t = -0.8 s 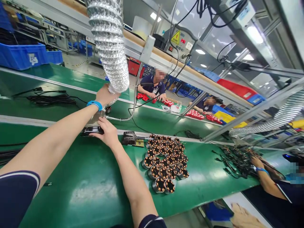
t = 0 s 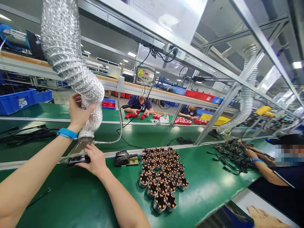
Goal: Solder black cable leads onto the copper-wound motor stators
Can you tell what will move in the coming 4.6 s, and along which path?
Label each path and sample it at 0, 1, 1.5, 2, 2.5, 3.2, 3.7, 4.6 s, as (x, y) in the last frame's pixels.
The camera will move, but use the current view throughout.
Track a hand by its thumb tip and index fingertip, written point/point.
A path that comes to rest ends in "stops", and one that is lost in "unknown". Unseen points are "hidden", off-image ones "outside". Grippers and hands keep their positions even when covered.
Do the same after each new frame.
small round flux tub: hidden hidden (112, 74) (110, 121) (109, 157) (106, 158) stops
left hand: (95, 107)/(81, 96) (117, 73)/(116, 72) (126, 69)/(110, 68) unknown
right hand: (75, 166)/(83, 151) (68, 218)/(72, 207) (67, 219)/(69, 218) (71, 210)/(75, 208) (79, 203)/(78, 203) (87, 159)/(92, 150) (63, 190)/(57, 182) outside

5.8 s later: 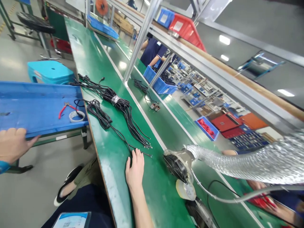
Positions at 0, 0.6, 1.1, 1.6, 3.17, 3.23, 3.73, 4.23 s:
cart with shallow blue tray: (38, 103) (76, 97) stops
bundle of black cables: (114, 99) (114, 99) (114, 99) (117, 102) (126, 105) (127, 104) (130, 104) hidden
coiled black cable: (99, 115) (99, 115) (107, 115) (111, 114) stops
clear plastic wrap strip: (115, 99) (115, 99) (115, 99) (117, 100) (126, 98) (127, 97) (128, 76) (125, 62)
right hand: (130, 158)/(133, 151) (129, 157)/(136, 148) (134, 156)/(134, 158) (130, 130)/(140, 124) (138, 124)/(142, 125) (141, 124)/(144, 125) (148, 130)/(149, 130) unknown

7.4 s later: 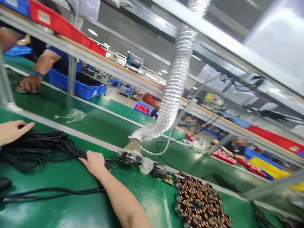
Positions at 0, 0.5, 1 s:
bundle of black cables: (45, 144) (62, 161) (41, 155)
right hand: (78, 160)/(89, 157) (65, 175)/(73, 181) (77, 165)/(79, 172)

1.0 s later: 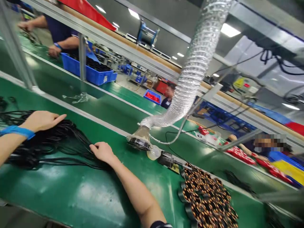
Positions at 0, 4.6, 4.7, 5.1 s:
bundle of black cables: (57, 134) (64, 138) (61, 138) (47, 144)
right hand: (88, 146)/(90, 151) (79, 167)/(80, 159) (81, 166)/(81, 159) (85, 167)/(79, 160)

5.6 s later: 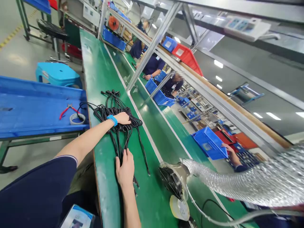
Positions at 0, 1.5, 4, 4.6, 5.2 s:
bundle of black cables: (121, 125) (117, 124) (132, 174) stops
left hand: (131, 122)/(125, 124) (129, 122)/(126, 121) outside/(142, 227) unknown
right hand: (119, 157)/(124, 150) outside (152, 199)/(150, 196) unknown

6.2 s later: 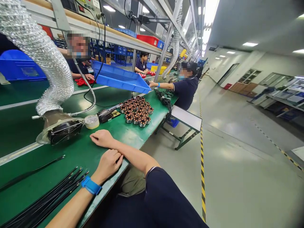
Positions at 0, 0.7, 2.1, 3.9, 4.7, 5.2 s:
soldering iron: (113, 109) hidden (116, 125) (124, 132) (108, 139) (107, 139)
copper-wound motor stator: hidden hidden hidden (117, 136) (104, 140) (100, 143)
left hand: (122, 156)/(120, 160) (121, 156)/(120, 160) (120, 154)/(121, 157) (109, 148)/(109, 147) (102, 141)/(102, 149) (94, 141)/(94, 149)

